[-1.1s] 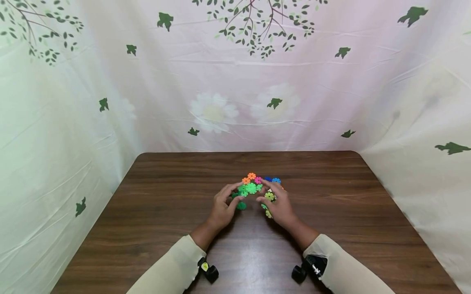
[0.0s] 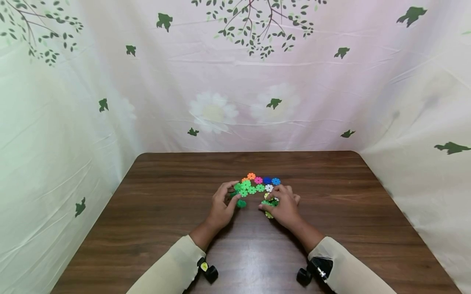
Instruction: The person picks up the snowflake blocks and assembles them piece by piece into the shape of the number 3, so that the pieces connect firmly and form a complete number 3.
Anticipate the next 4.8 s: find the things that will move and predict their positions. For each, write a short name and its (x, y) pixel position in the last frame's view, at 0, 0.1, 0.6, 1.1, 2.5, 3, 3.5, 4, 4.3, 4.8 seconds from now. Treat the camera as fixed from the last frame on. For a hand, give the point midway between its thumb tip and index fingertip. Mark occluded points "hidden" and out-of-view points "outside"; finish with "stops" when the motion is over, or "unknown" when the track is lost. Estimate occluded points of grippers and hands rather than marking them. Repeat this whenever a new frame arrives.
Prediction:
light green snowflake block: (265, 203) (265, 203) (265, 203) (263, 204) (255, 185) (254, 187) (253, 187) stops
right hand: (266, 207) (267, 207) (268, 208) (266, 206) (259, 189) (258, 190) (256, 191) (254, 193) (255, 193) (257, 190)

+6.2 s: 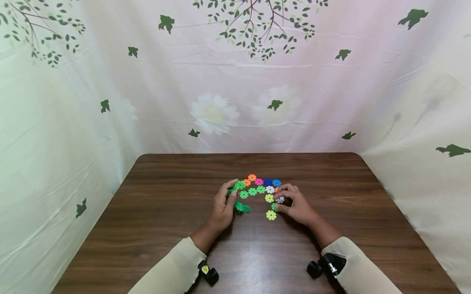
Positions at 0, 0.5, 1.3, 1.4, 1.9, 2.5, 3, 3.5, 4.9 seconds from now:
light green snowflake block: (275, 207) (276, 207) (276, 206) (276, 206) (276, 198) (264, 195) (253, 190) (252, 190) (248, 190)
right hand: (278, 206) (278, 209) (280, 209) (280, 209) (277, 199) (266, 196) (256, 189) stops

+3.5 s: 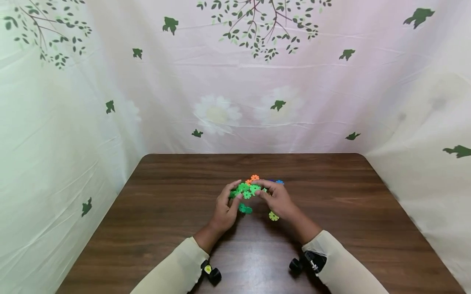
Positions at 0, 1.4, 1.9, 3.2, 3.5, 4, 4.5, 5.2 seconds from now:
light green snowflake block: (255, 189) (250, 190) (245, 187) stops

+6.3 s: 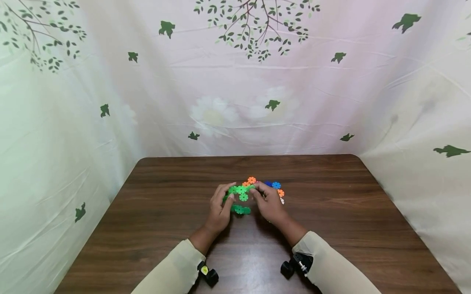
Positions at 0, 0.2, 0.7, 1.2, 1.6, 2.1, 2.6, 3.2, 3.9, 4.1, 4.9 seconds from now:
light green snowflake block: (249, 188) (250, 188) (251, 187) (251, 185) (249, 183) (246, 181) (243, 180) stops
right hand: (253, 194) (253, 194) (255, 194) (252, 192) (254, 185) (258, 184) (261, 183) (264, 185) (265, 186) (265, 187) (261, 184)

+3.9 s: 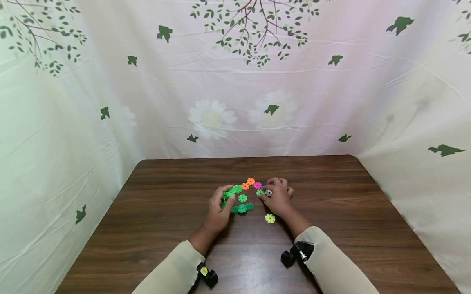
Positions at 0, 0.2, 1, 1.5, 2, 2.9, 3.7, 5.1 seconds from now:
light green snowflake block: (260, 193) (260, 192) (258, 190) (252, 190) (247, 189) (245, 190) stops
right hand: (263, 193) (263, 194) (259, 190) (254, 192) (248, 190) (246, 191) stops

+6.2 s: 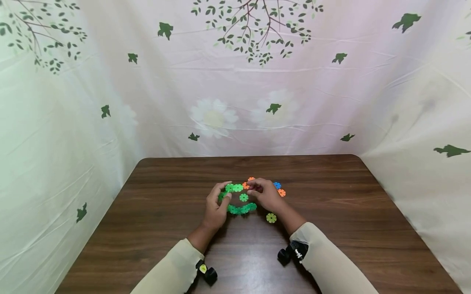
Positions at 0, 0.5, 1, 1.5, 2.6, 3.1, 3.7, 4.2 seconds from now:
light green snowflake block: (244, 197) (244, 197) (243, 197) (243, 198) (251, 196) (253, 197) (251, 191) (251, 185)
right hand: (251, 190) (249, 195) (249, 200) (249, 200) (253, 199) (257, 200) (254, 196) (254, 190)

